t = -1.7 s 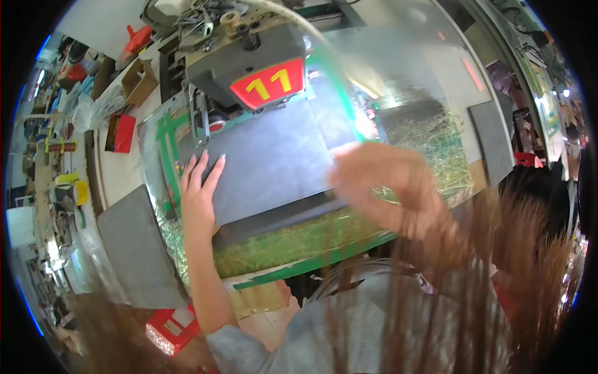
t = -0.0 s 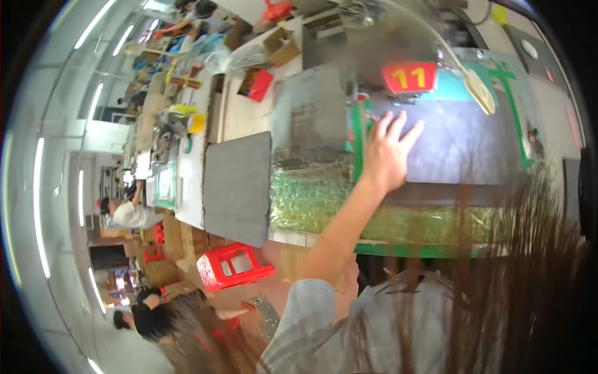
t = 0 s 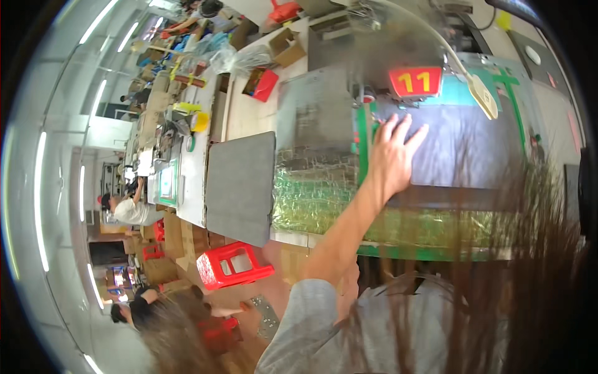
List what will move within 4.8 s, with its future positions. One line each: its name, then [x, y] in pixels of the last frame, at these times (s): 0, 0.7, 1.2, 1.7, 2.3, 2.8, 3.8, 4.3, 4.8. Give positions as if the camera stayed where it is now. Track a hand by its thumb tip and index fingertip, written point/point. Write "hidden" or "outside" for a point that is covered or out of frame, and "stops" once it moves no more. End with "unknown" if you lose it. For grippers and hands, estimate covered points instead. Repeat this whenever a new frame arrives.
grey leather panel with pocket: [452, 154] [465, 158] [470, 167] [448, 195] [502, 281] [501, 297] [510, 293] [516, 290] [516, 290]
large grey leather panel: [240, 189] [240, 189] [240, 189] [240, 189] [240, 189] [240, 189] [241, 186] [365, 241] [463, 188]
left hand: [402, 152]/[424, 127] [402, 151]/[424, 128] [415, 189]/[404, 167] [417, 217]/[420, 208] [431, 322]/[447, 314] [436, 304]/[444, 298] [232, 228]/[227, 220] [404, 289]/[412, 281] [403, 185]/[391, 155]
right hand: [547, 282]/[540, 274] [518, 247]/[506, 236] [528, 238]/[523, 227] [542, 243]/[539, 232] [506, 320]/[518, 306] [482, 332]/[488, 332] [502, 269]/[501, 262] [426, 291]/[427, 252] [512, 236]/[522, 205]

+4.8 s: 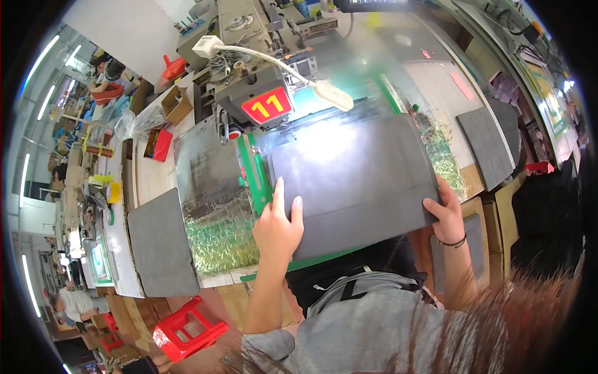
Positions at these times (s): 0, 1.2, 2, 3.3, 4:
large grey leather panel: [353, 182] [337, 157] [342, 150] [328, 149] [329, 167]
small grey leather panel: [486, 145] [486, 145] [485, 139] [336, 155] [333, 152]
left hand: [297, 200]/[278, 178] [281, 166]/[263, 155] [276, 168]/[257, 155] [294, 176]/[300, 158] [288, 177]/[293, 149]
right hand: [425, 202]/[425, 172] [400, 152]/[400, 132] [477, 166]/[477, 152] [393, 176]/[376, 162] [399, 169]/[379, 147]

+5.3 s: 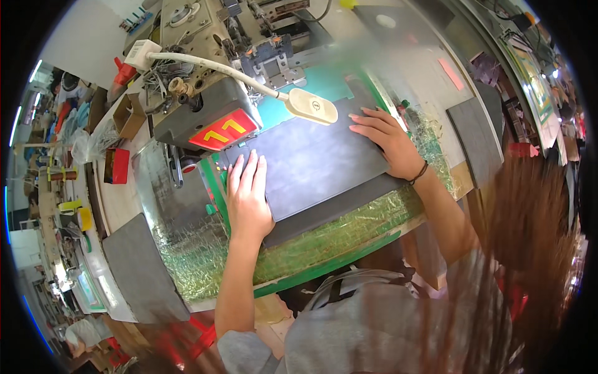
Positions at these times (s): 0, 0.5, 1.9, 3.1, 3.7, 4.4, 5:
large grey leather panel: [313, 173] [297, 179] [263, 191] [273, 195] [282, 190] [305, 180] [323, 165]
small grey leather panel: [316, 161] [299, 168] [263, 182] [272, 187] [281, 182] [307, 170] [326, 156]
left hand: [258, 190]/[262, 158] [239, 199]/[245, 168] [204, 213]/[208, 191] [219, 213]/[220, 185] [224, 205]/[228, 179] [247, 199]/[249, 165] [274, 187]/[275, 153]
right hand: [382, 144]/[352, 127] [359, 157]/[337, 135] [313, 178]/[293, 156] [327, 167]/[306, 153] [337, 156]/[316, 146] [371, 146]/[346, 132] [388, 139]/[364, 123]

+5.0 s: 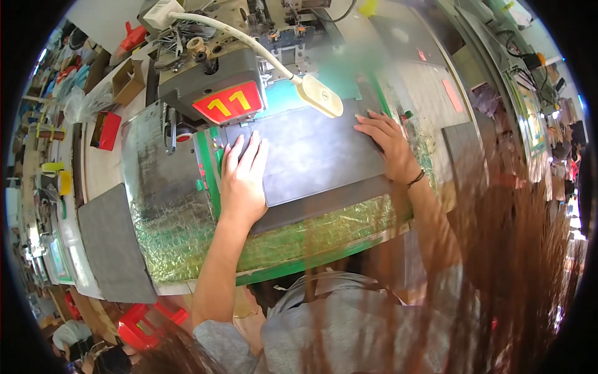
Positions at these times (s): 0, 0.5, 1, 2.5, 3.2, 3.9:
large grey leather panel: [308, 161] [298, 153] [306, 164] [426, 255] stops
small grey leather panel: [313, 152] [302, 145] [306, 152] hidden hidden hidden
large grey leather panel: [115, 245] [115, 245] [115, 245] [115, 245] [117, 262] [319, 201]
left hand: [255, 176]/[262, 141] [247, 174]/[250, 142] [262, 238]/[253, 221] [197, 263]/[191, 256] [97, 313]/[94, 307] [254, 228]/[230, 202]
right hand: [377, 145]/[357, 125] [366, 141]/[348, 125] [421, 212]/[416, 207] [401, 266]/[404, 260] [373, 258]/[368, 253] [398, 228]/[400, 195]

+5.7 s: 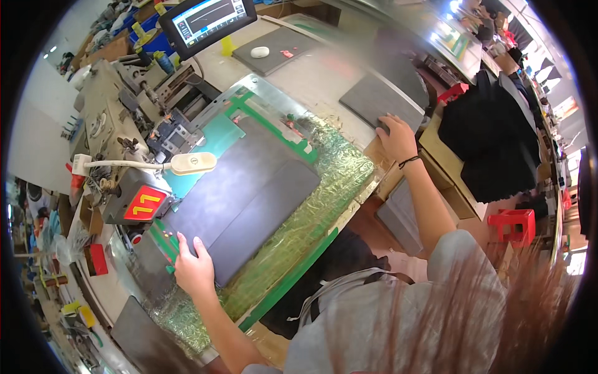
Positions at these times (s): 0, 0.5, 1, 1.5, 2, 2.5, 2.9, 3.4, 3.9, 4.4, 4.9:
large grey leather panel: [245, 198] [245, 200] [239, 214] [234, 216] [234, 217] [245, 206] [243, 208] [240, 209] [240, 215] [230, 226] [216, 238]
small grey leather panel: [381, 105] [383, 103] [225, 217] [221, 209] [221, 209] [234, 197] [232, 198] [228, 201] [227, 203] [216, 214] [203, 227]
left hand: [196, 238]/[179, 233] [199, 238]/[183, 231] [214, 239]/[208, 222] [208, 241]/[201, 216] [208, 241]/[200, 217] [213, 241]/[196, 217] [206, 245]/[197, 216] [204, 244]/[199, 215] [198, 254]/[195, 222] [189, 263]/[187, 234] [181, 272]/[178, 248]
right hand: [378, 128]/[378, 118] [401, 126]/[389, 109] [290, 202]/[267, 202] [297, 183]/[269, 176] [299, 182]/[269, 177] [281, 160]/[255, 159] [281, 160]/[254, 160] [286, 161]/[254, 158] [280, 175]/[252, 166] [267, 185]/[240, 176] [252, 200]/[227, 192]

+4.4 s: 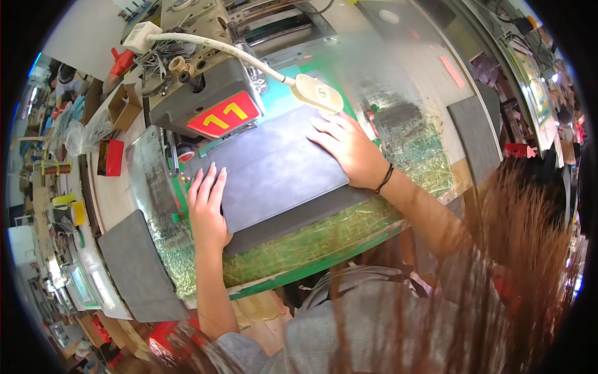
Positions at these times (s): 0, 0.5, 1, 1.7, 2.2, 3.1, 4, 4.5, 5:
large grey leather panel: [276, 180] [254, 186] [245, 194] [246, 194] [264, 187] [294, 170] [312, 156] [301, 153] [315, 166]
small grey leather panel: [276, 170] [255, 179] [245, 185] [246, 186] [264, 179] [296, 163] [313, 146] [304, 140] [315, 156]
left hand: [214, 201]/[223, 170] [200, 207]/[207, 180] [198, 212]/[193, 187] [198, 212]/[193, 185] [203, 202]/[211, 176] [233, 187]/[242, 158] [259, 179]/[261, 148] [251, 185]/[249, 158] [287, 238]/[279, 230]
right hand: [334, 154]/[310, 133] [311, 163]/[289, 143] [290, 171]/[274, 153] [295, 164]/[274, 149] [317, 155]/[296, 139] [355, 135]/[333, 123] [378, 131]/[353, 115] [377, 123]/[370, 110] [418, 230]/[416, 222]

